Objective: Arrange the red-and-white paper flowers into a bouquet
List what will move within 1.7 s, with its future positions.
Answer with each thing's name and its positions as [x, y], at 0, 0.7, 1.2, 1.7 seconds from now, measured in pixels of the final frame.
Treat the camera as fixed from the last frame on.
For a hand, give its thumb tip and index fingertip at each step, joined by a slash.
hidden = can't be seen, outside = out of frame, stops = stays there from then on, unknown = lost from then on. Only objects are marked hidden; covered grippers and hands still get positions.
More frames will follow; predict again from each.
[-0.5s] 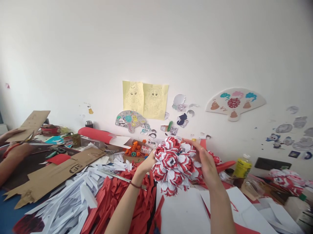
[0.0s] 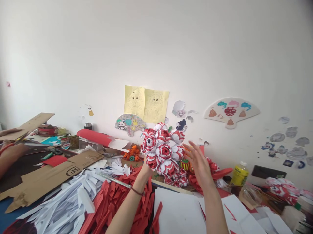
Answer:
red-and-white paper flower bouquet: [172, 160] [169, 150] [173, 152] [174, 153]
right hand: [196, 151]/[190, 142] [185, 162]/[191, 150] [171, 158]/[174, 146] [171, 159]/[174, 149]

